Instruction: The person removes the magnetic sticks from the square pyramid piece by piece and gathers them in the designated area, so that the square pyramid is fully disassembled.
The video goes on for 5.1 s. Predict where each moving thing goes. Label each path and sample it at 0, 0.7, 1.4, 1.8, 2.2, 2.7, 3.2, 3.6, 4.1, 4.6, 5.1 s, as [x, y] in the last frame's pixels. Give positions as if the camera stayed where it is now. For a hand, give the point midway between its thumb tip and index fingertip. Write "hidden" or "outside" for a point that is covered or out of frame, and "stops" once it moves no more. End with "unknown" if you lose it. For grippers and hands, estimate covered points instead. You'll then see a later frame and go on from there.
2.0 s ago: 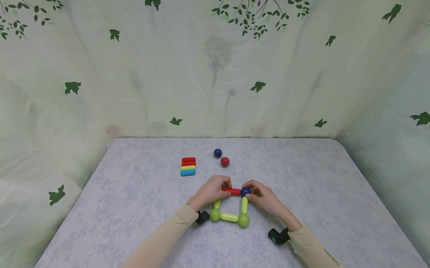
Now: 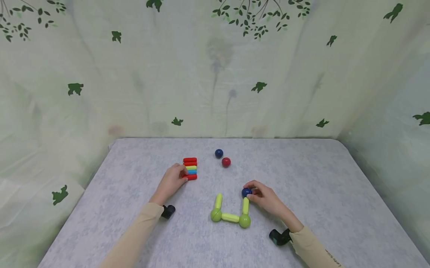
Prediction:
lime green magnetic stick: [218, 201] [218, 201] [218, 202] [217, 200] [206, 193] [193, 184] stops
left hand: [181, 177] [208, 195] [216, 203] [213, 202] [206, 195] [194, 186] [188, 181] [188, 183] [191, 181] [214, 217] [218, 215]

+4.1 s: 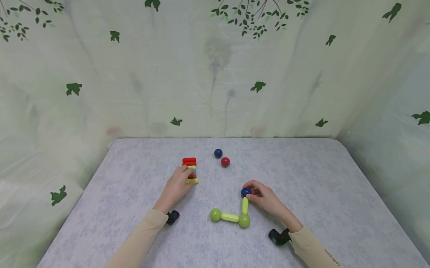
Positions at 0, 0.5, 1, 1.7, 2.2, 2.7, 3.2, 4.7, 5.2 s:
green magnetic ball: [216, 215] [215, 214] [217, 212] [216, 179] [216, 163] stops
lime green magnetic stick: [230, 217] [230, 217] [230, 217] [230, 217] [230, 217] [230, 217] [230, 217] [216, 205] [193, 187]
green magnetic ball: [244, 221] [244, 221] [244, 221] [244, 221] [244, 221] [244, 221] [244, 221] [244, 221] [235, 220]
left hand: [190, 181] [214, 217] [217, 215] [215, 180] [213, 161] [211, 163] [218, 197] [213, 205] [188, 188]

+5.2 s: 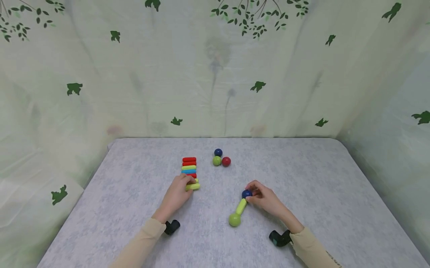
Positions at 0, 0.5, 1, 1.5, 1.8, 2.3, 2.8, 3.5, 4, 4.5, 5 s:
green magnetic ball: [234, 220] [231, 220] [231, 220] [230, 220] [226, 211] [227, 210] [224, 207] [219, 177] [219, 169] stops
dark blue magnetic ball: [247, 195] [247, 197] [249, 199] [250, 199] [251, 201] [253, 202] [250, 206] stops
left hand: [188, 187] [185, 184] [183, 186] [184, 185] [207, 199] [225, 212] [223, 209] [216, 177] [216, 168] [216, 174] [230, 205]
right hand: [240, 193] [240, 195] [242, 197] stops

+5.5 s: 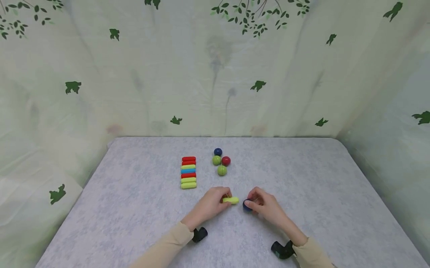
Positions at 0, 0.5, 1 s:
lime green magnetic stick: [231, 200] [203, 194] [189, 190]
dark blue magnetic ball: [248, 205] [246, 197] [240, 183]
left hand: [226, 202] [196, 194] [182, 192]
right hand: [241, 200] [238, 193] [232, 179]

